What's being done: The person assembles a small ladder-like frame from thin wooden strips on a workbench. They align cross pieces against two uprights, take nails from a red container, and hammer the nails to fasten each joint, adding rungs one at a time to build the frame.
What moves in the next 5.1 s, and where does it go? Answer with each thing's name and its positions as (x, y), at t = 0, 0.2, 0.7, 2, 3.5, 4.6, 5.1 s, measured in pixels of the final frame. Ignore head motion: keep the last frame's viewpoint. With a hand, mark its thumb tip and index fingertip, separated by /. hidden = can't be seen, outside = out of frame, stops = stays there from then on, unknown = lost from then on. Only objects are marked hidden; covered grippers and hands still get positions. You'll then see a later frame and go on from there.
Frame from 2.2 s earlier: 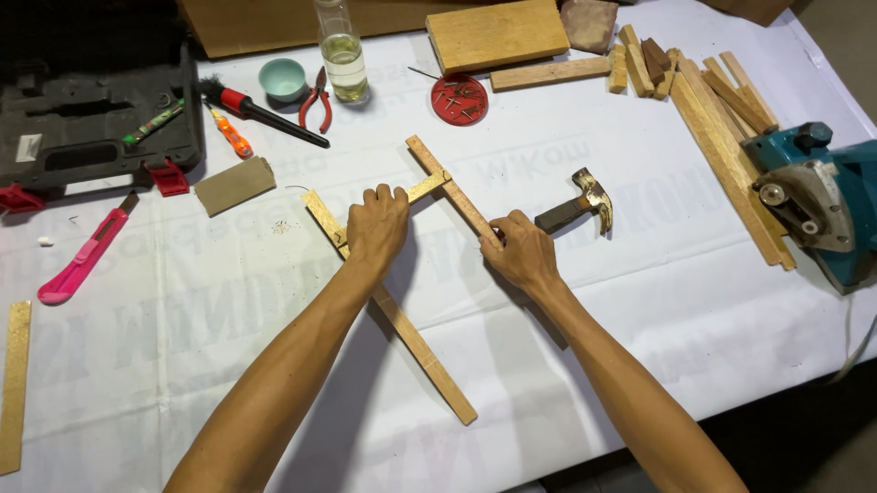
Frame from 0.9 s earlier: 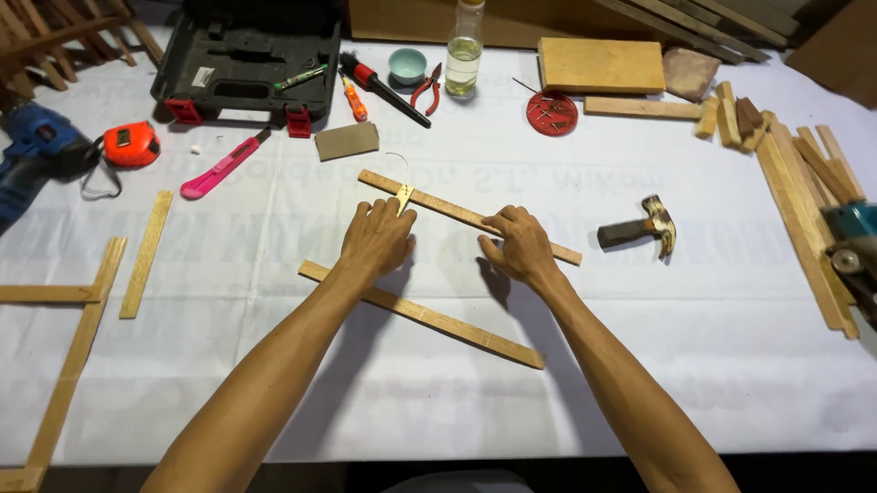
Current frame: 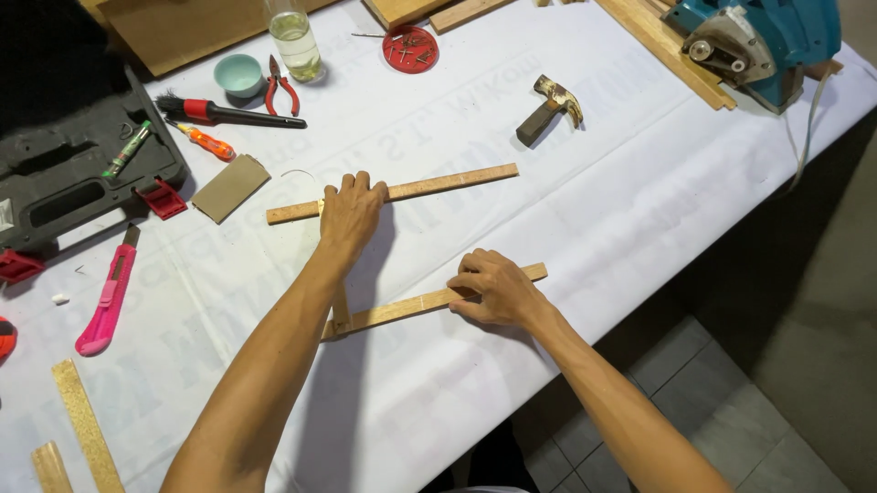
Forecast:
H-shaped wooden ladder frame: (333, 267) (341, 288) (408, 297) (481, 256) (481, 254) (470, 261) (470, 261)
left hand: (368, 199)/(375, 198) (349, 204)/(353, 204) (350, 236)/(339, 238) (421, 239)/(403, 236) (420, 244)/(397, 224) outside outside
right hand: (454, 307)/(457, 291) (463, 290)/(461, 271) (472, 212)/(458, 200) (503, 189)/(502, 166) (499, 186)/(497, 162) (231, 411)/(192, 405) (58, 460)/(13, 467)

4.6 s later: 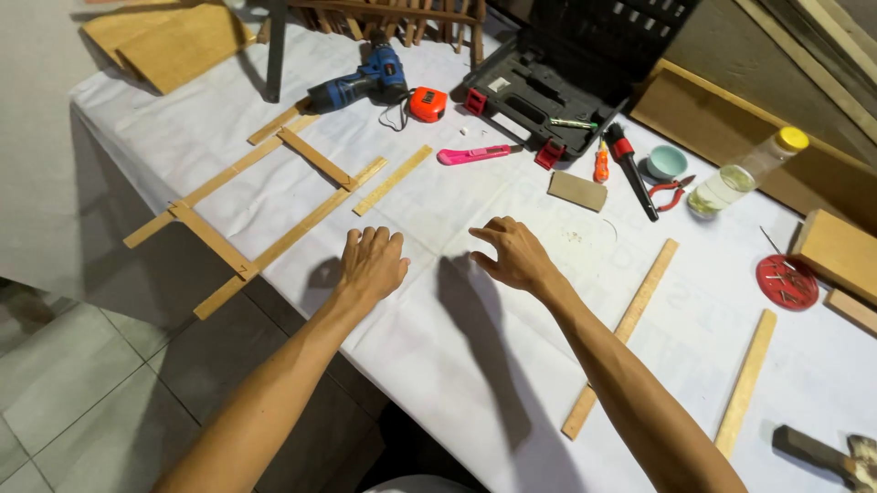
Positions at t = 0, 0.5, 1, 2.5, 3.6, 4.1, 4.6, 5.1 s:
short thin wooden strip: (392, 179) (392, 179) (397, 186) (633, 239) (780, 396) (762, 320) (727, 319) (705, 319)
left hand: (405, 263)/(394, 252) (378, 182)/(364, 176) (381, 174)/(369, 176) (620, 243)/(613, 226) (804, 402)/(778, 390) (776, 312)/(759, 304) (739, 307)/(737, 296) (717, 307)/(725, 297)
right hand: (474, 257)/(472, 232) (412, 177)/(405, 158) (404, 159)/(390, 149) (672, 250)/(675, 228) (851, 446)/(868, 424) (829, 354)/(825, 333) (780, 337)/(782, 325) (757, 354)/(788, 331)

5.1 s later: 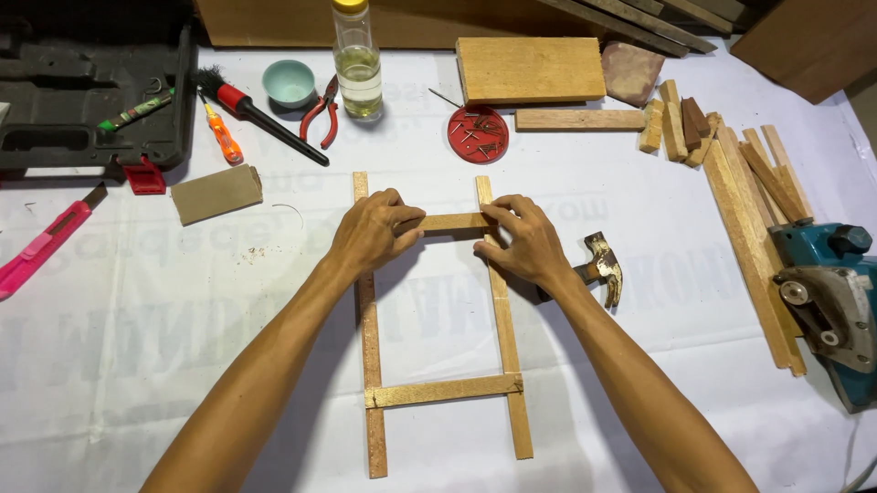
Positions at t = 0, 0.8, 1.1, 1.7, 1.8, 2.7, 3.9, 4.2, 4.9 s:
short thin wooden strip: (438, 222) (435, 228) (437, 225) (421, 220) (418, 217) (417, 218) (418, 219) (418, 220) (430, 221)
left hand: (420, 236)/(420, 219) (420, 240)/(419, 224) (419, 241)/(419, 221) (325, 237)/(320, 219) (332, 247)/(322, 229) (355, 261)/(337, 234) (356, 263)/(336, 232) (362, 262)/(336, 228) (439, 241)/(438, 226)
right hand: (477, 250)/(484, 210) (484, 242)/(497, 228) (494, 230)/(499, 228) (387, 228)/(387, 213) (366, 231)/(361, 214) (359, 232)/(354, 223) (359, 234)/(353, 222) (360, 237)/(354, 220) (472, 242)/(477, 219)

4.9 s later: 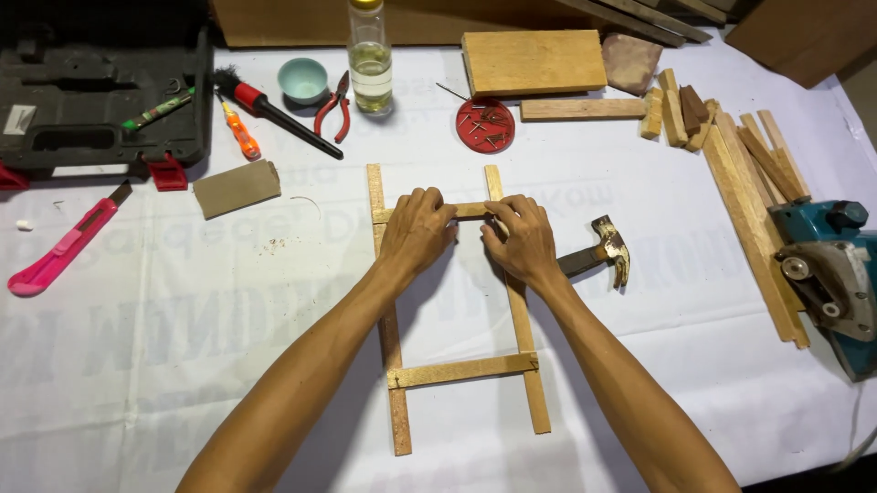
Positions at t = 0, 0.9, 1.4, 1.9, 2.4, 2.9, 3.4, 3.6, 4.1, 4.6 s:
claw hammer: (595, 255) (595, 255) (583, 265) (582, 250) (580, 246) (486, 241) (379, 253) (361, 244) (336, 232) (325, 242)
left hand: (453, 229)/(451, 214) (477, 220)/(477, 209) (532, 245)/(535, 216) (621, 276)/(610, 246) (621, 276)/(613, 253) (523, 277)/(507, 263) (397, 294)/(378, 278) (369, 277)/(353, 260) (334, 250)/(334, 241) (304, 241)/(327, 240)
right hand: (485, 229)/(489, 206) (497, 230)/(512, 217) (584, 240)/(594, 217) (630, 264)/(622, 238) (640, 265)/(629, 243) (548, 266)/(525, 247) (414, 276)/(385, 257) (384, 258)/(357, 236) (384, 225)/(378, 215) (382, 225)/(377, 216)

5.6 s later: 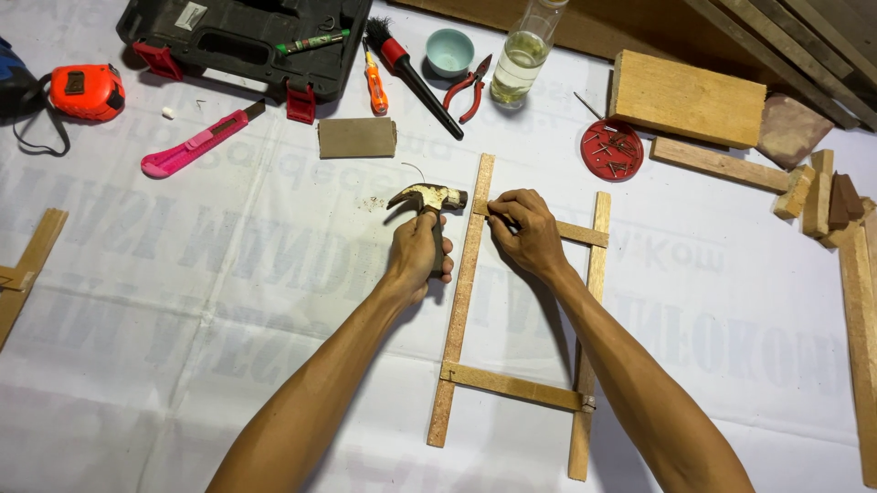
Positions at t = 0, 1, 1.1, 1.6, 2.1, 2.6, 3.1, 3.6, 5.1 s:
short thin wooden strip: (540, 223) (541, 226) (541, 226) (539, 224) (538, 222) (544, 225) (557, 232) stops
claw hammer: (432, 219) (441, 221) (439, 220) (438, 214) (428, 232) (428, 240) (453, 248) stops
left hand: (430, 217)/(448, 223) (440, 219)/(457, 228) (438, 218)/(456, 226) (435, 211)/(448, 229) (428, 247)/(424, 235) (436, 254)/(422, 223) (566, 264)/(568, 244) (607, 247)/(606, 244) (593, 261)/(596, 249)
right hand: (492, 218)/(491, 208) (490, 219)/(490, 208) (490, 219)/(489, 209) (491, 220)/(490, 209) (489, 219)/(489, 208) (501, 226)/(501, 200) (619, 262)/(633, 238) (614, 284)/(636, 259) (616, 272)/(628, 258)

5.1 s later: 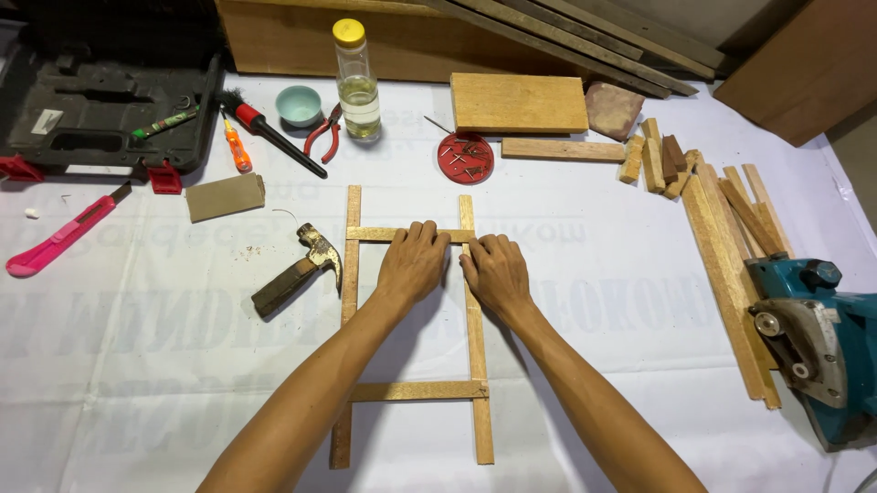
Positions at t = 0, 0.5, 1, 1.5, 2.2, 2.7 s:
short thin wooden strip: (410, 236) (418, 219) stops
small metal nail: hidden hidden hidden hidden (472, 119) (426, 143)
left hand: (437, 253)/(438, 243) (423, 271)/(424, 253) (449, 162)/(444, 155) (464, 129)/(461, 136) (466, 122)/(465, 118) (422, 146)/(422, 147)
right hand: (462, 258)/(469, 243) (481, 260)/(484, 240) (497, 155)/(500, 151) (485, 136)/(488, 134) (479, 123)/(484, 122) (431, 150)/(431, 144)

